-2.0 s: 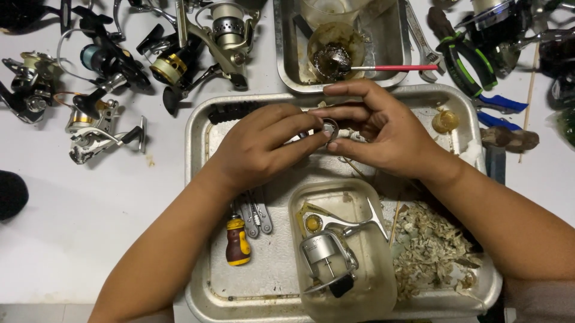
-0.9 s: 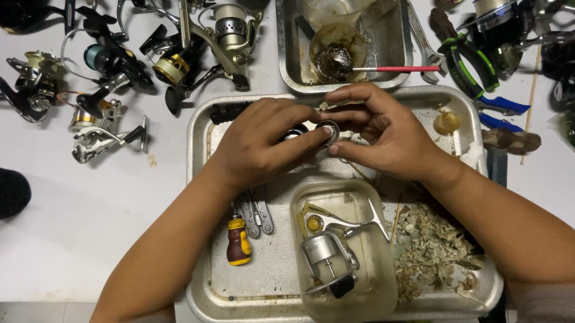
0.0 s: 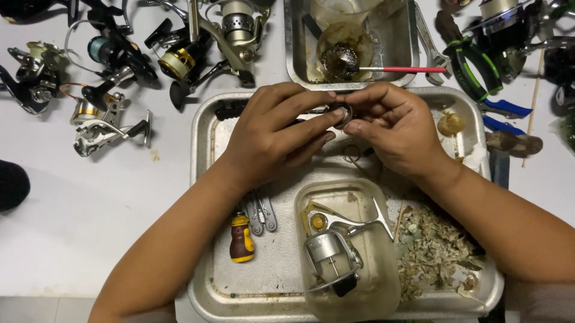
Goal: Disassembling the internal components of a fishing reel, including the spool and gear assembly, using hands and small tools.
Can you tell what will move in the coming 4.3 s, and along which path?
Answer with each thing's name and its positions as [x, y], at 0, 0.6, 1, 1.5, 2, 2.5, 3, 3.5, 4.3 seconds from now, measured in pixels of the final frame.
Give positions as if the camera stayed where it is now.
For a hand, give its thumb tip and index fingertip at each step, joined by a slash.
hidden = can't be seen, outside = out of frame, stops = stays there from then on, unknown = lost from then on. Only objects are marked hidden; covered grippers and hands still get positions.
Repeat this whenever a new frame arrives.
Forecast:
left hand: [331, 132]/[340, 113] [335, 133]/[342, 109] [341, 143]/[347, 109] [335, 138]/[346, 116] [335, 128]/[331, 124] [331, 124]/[327, 127] [331, 123]/[324, 124] [330, 119]/[323, 122] [329, 118]/[324, 122]
right hand: [349, 128]/[351, 102] [355, 121]/[346, 90] [347, 122]/[350, 94] [357, 121]/[347, 94] [353, 131]/[340, 109] stops

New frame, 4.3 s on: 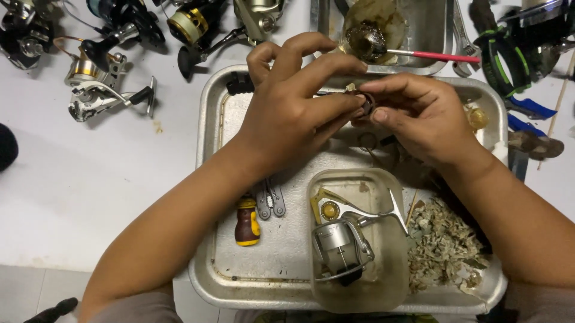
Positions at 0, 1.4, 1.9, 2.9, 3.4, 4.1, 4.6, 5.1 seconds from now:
brown drag washer: [366, 104] [358, 100] [354, 102] [352, 96] [355, 96] stops
small silver metal washer: hidden [359, 101] [355, 101] [352, 96] [357, 97] [362, 98] [381, 93] [378, 98]
left hand: [363, 101]/[357, 105] [354, 110]/[355, 94] [352, 112]/[356, 75] [350, 110]/[357, 77] [354, 117]/[358, 86] [357, 116]/[359, 89] [352, 113]/[356, 84] [349, 109]/[356, 83]
right hand: [375, 116]/[366, 90] [372, 103]/[354, 88] [370, 104]/[356, 84] [366, 102]/[363, 81] [364, 103]/[367, 92] [369, 106]/[373, 95] [384, 101]/[393, 91] [384, 103]/[382, 83]

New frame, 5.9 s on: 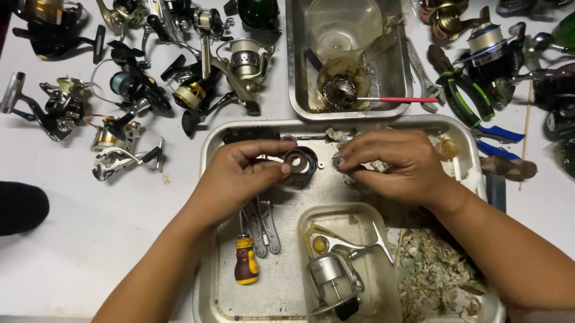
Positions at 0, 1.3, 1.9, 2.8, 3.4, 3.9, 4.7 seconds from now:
brown drag washer: [296, 161] [294, 194] hidden hidden hidden hidden hidden
small silver metal washer: [338, 162] [328, 177] [328, 175] [317, 169] [318, 172] stops
left hand: [289, 171]/[295, 145] [291, 194]/[299, 186] [322, 190]/[327, 166] [312, 180]/[318, 162] [312, 179]/[315, 170] stops
right hand: [347, 174]/[343, 167] [335, 180]/[328, 169] [335, 177]/[330, 163] [326, 183]/[321, 173] [324, 181]/[322, 176] [321, 183]/[318, 167] [324, 180]/[317, 155]

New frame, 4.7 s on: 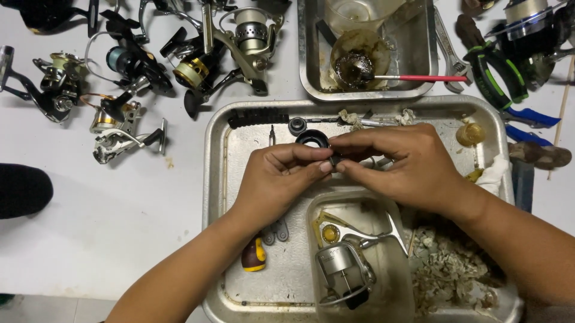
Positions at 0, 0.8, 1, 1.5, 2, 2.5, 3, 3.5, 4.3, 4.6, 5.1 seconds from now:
small silver metal washer: [334, 161] [335, 161] [333, 160] [332, 156] [329, 161] [327, 162] [327, 161] [325, 161] [321, 149] [334, 132] [375, 112]
left hand: [327, 168]/[330, 153] [328, 166]/[331, 156] [326, 166]/[330, 153] [324, 166]/[325, 146] [325, 170]/[326, 149] [325, 165]/[324, 151] [321, 162]/[325, 150] [318, 161]/[325, 145] [313, 151]/[318, 130] [293, 137]/[301, 122] [285, 150]/[285, 135]
right hand: [339, 168]/[333, 139] [341, 168]/[331, 141] [339, 166]/[333, 141] [333, 169]/[330, 143] [333, 171]/[328, 152] [327, 173]/[326, 157] [328, 173]/[324, 156] [327, 174]/[325, 156] [327, 157]/[321, 137] [339, 141]/[334, 124] [382, 121]/[377, 104]

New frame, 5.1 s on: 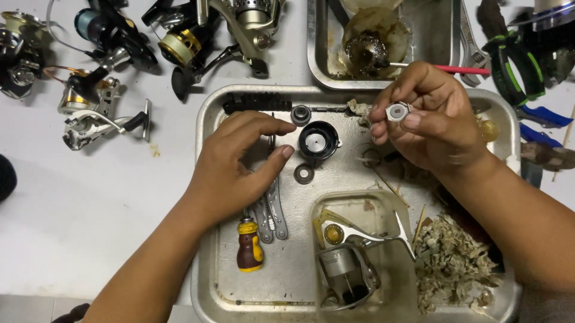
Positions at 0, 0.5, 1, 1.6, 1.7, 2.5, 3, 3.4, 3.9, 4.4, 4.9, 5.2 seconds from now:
small silver metal washer: [397, 111] [379, 111] [364, 115] [367, 114] [367, 115] [368, 118] [368, 117] [365, 141] [352, 154] stops
wooden toothpick: [389, 186] [389, 186] [389, 186] [389, 186] [389, 186] [389, 186] [389, 186] [389, 186] [389, 186] [385, 180] [346, 166] [361, 182]
left hand: [291, 149]/[291, 131] [304, 126]/[308, 104] [305, 146]/[306, 117] [318, 169]/[310, 148] [318, 168]/[310, 148] [316, 164]/[310, 146] [317, 164]/[310, 145] [319, 170]/[318, 125] [316, 170]/[313, 122] [318, 172]/[315, 125] [321, 178]/[317, 131] [321, 172]/[314, 127]
right hand: [403, 122]/[400, 102] [388, 117]/[376, 100] [376, 118]/[355, 107] [378, 115]/[357, 105] [379, 117]/[357, 106] [379, 120]/[359, 108] [381, 118]/[359, 104] [369, 138]/[351, 135] [379, 166]/[375, 161] [389, 179]/[395, 185] [360, 162]/[359, 156] [368, 192]/[372, 182]

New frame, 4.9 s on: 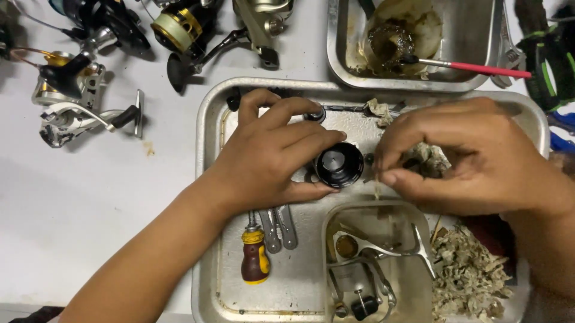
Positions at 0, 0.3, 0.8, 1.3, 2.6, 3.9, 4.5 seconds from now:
wooden toothpick: [376, 184] [395, 205] hidden hidden [341, 165] [335, 165] [332, 164]
left hand: [340, 188]/[338, 137] [341, 183]/[335, 132] [344, 182]/[337, 133] [342, 182]/[341, 136] [344, 176]/[338, 134] [349, 182]/[338, 135] [350, 184]/[340, 137]
right hand: [391, 178]/[389, 171] [400, 215]/[405, 203] [408, 225]/[400, 223] [412, 220]/[398, 218] [353, 179]/[353, 161] [342, 185]/[346, 170] [342, 183]/[340, 170]

